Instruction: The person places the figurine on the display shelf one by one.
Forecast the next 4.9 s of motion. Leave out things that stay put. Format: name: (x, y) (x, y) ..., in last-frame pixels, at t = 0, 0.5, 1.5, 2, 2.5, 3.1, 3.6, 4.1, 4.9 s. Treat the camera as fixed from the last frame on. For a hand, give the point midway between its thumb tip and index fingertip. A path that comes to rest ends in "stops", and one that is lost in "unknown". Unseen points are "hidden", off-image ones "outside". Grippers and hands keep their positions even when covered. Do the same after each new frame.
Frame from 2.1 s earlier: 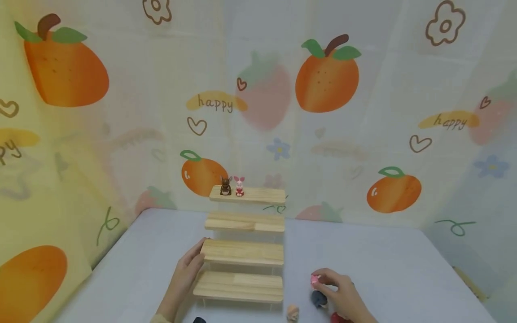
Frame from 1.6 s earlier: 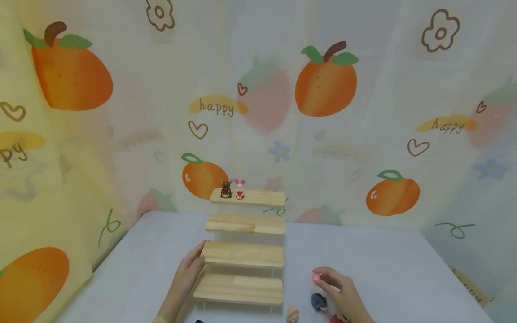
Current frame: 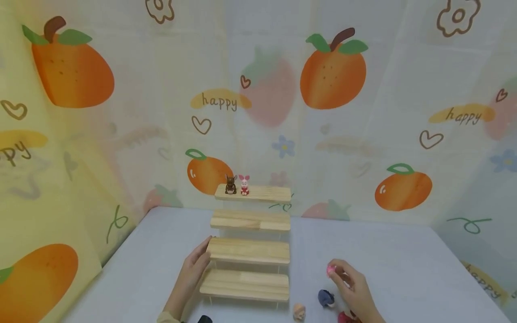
small pink figurine: (331, 270) (332, 269) (324, 256) (316, 244) (306, 228) (298, 214) (288, 202) (280, 192) (263, 191)
right hand: (323, 268) (324, 267) (316, 254) (309, 243) (300, 227) (292, 214) (282, 202) (274, 192) (260, 190)

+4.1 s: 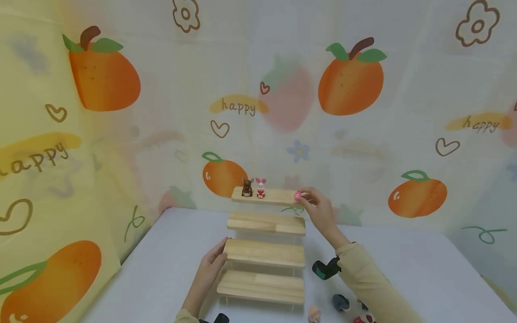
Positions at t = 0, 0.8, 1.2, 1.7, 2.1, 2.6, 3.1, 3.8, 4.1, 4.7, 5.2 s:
small pink figurine: (298, 196) (281, 194) stops
right hand: (291, 195) (276, 193) (274, 194) (272, 193) (280, 195) (290, 204) (292, 209) (309, 242) (315, 251) (318, 273) (311, 294)

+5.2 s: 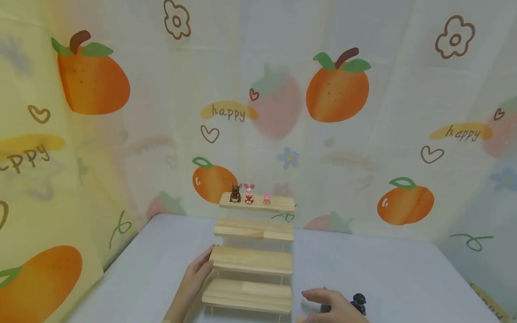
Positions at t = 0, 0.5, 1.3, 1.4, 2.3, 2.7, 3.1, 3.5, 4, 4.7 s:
beige round-headed figurine: (301, 320) (301, 320) (297, 315) (295, 315) (299, 317) (299, 320) (300, 314) (300, 304) (309, 290) (328, 270)
right hand: (298, 301) (298, 316) (296, 318) (295, 318) (292, 312) (290, 316) (290, 309) (293, 301) (303, 284) (324, 264)

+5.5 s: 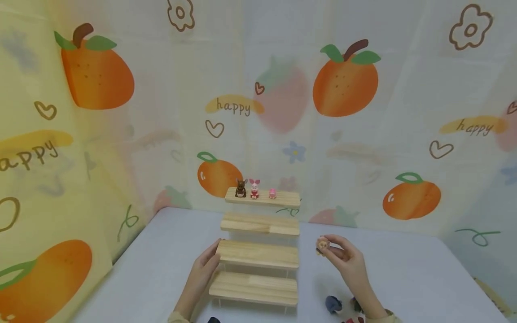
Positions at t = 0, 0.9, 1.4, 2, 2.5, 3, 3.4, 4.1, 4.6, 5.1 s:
beige round-headed figurine: (322, 245) (312, 227) (310, 220) (308, 213) (309, 211) (300, 203) (295, 198) (290, 194) stops
right hand: (318, 243) (309, 226) (306, 220) (303, 213) (305, 210) (296, 203) (291, 197) (284, 194) stops

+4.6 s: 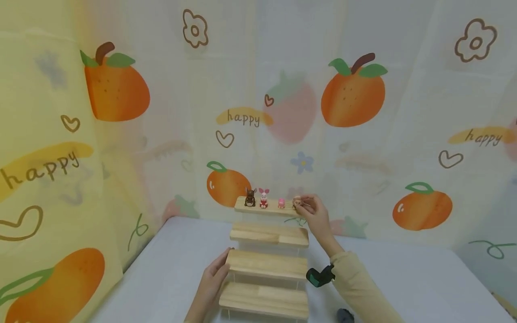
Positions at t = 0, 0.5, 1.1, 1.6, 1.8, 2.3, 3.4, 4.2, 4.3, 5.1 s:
right hand: (293, 202) (292, 201) (293, 202) (302, 209) (306, 210) (323, 224) (344, 264) (345, 272) (343, 277) (340, 316)

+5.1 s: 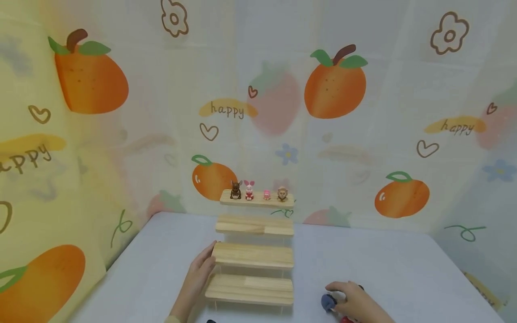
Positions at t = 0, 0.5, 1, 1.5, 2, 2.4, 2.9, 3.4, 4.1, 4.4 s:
blue-gray figurine: (328, 302) (325, 300) (326, 299) (325, 282) (328, 275) (332, 274) (332, 272) (338, 268) (342, 265) (342, 266)
right hand: (324, 301) (321, 301) (321, 299) (319, 277) (324, 272) (328, 270) (328, 265) (334, 260) stops

